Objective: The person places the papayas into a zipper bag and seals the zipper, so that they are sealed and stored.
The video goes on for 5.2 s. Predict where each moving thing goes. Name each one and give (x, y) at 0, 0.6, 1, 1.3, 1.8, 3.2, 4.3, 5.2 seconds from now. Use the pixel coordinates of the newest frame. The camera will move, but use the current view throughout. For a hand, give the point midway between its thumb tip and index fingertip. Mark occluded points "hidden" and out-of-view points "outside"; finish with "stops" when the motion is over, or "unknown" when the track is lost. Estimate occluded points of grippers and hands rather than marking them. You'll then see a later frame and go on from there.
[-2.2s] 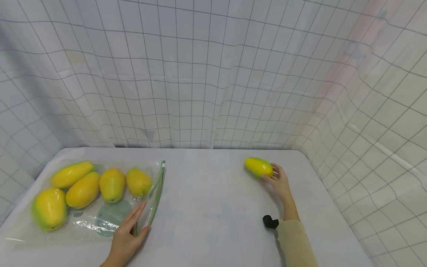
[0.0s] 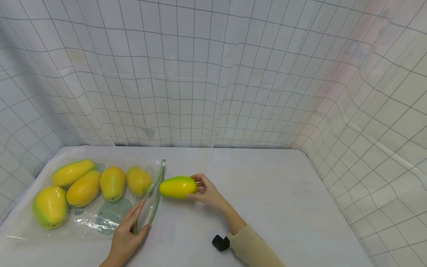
yellow-green papaya: (178, 188) (165, 196) (157, 199) (152, 201) (143, 201) (130, 202) stops
right hand: (182, 186) (168, 193) (160, 196) (156, 197) (148, 197) (141, 199) (159, 169) (155, 166)

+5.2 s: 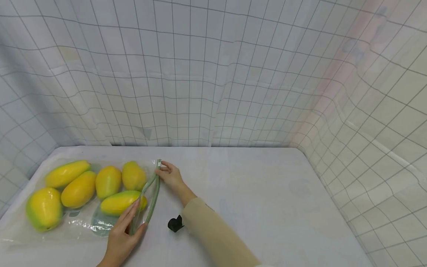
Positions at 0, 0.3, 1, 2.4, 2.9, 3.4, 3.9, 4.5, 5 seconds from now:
left hand: (137, 213) (137, 213) (137, 213) (136, 163) (144, 160) (146, 163) (145, 162) (145, 161) (143, 160)
right hand: (152, 166) (150, 165) (149, 167) (150, 168) (150, 168) (150, 168) (148, 166) (148, 167) (148, 177)

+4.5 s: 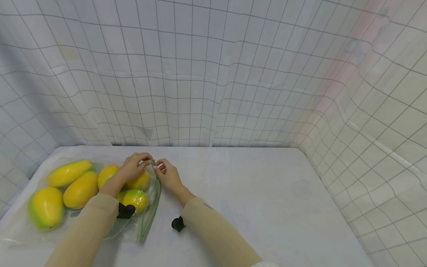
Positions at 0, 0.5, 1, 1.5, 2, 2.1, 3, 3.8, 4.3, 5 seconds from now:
yellow-green papaya: (128, 202) (128, 202) (127, 204) (129, 205) (132, 206) (133, 205) (137, 203) stops
clear zipper bag of papayas: (89, 200) (88, 200) (89, 200) (92, 200) (97, 200) (98, 200) (105, 199) stops
left hand: (145, 161) (144, 160) (143, 159) (143, 157) (143, 153) (144, 152) (143, 146) stops
right hand: (149, 167) (149, 177) (149, 184) (149, 190) (151, 202) (152, 205) (158, 226) (164, 206) (161, 174) (153, 177)

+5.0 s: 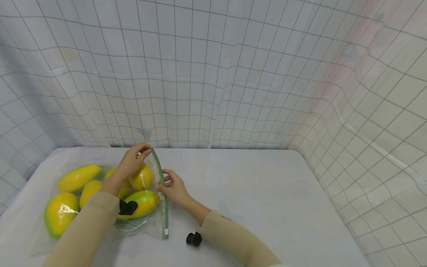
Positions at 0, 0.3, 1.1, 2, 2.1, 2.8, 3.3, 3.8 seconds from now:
yellow-green papaya: (137, 204) (137, 204) (137, 204) (137, 204) (137, 205) (162, 206) (189, 207) (212, 206)
clear zipper bag of papayas: (105, 201) (104, 201) (105, 201) (106, 201) (106, 200) (139, 199) (169, 199) (192, 199)
left hand: (144, 150) (128, 145) (46, 187) (47, 203) (48, 203) (85, 197) (119, 198) (147, 197)
right hand: (152, 179) (151, 179) (152, 179) (152, 180) (152, 180) (179, 179) (205, 181) (227, 183)

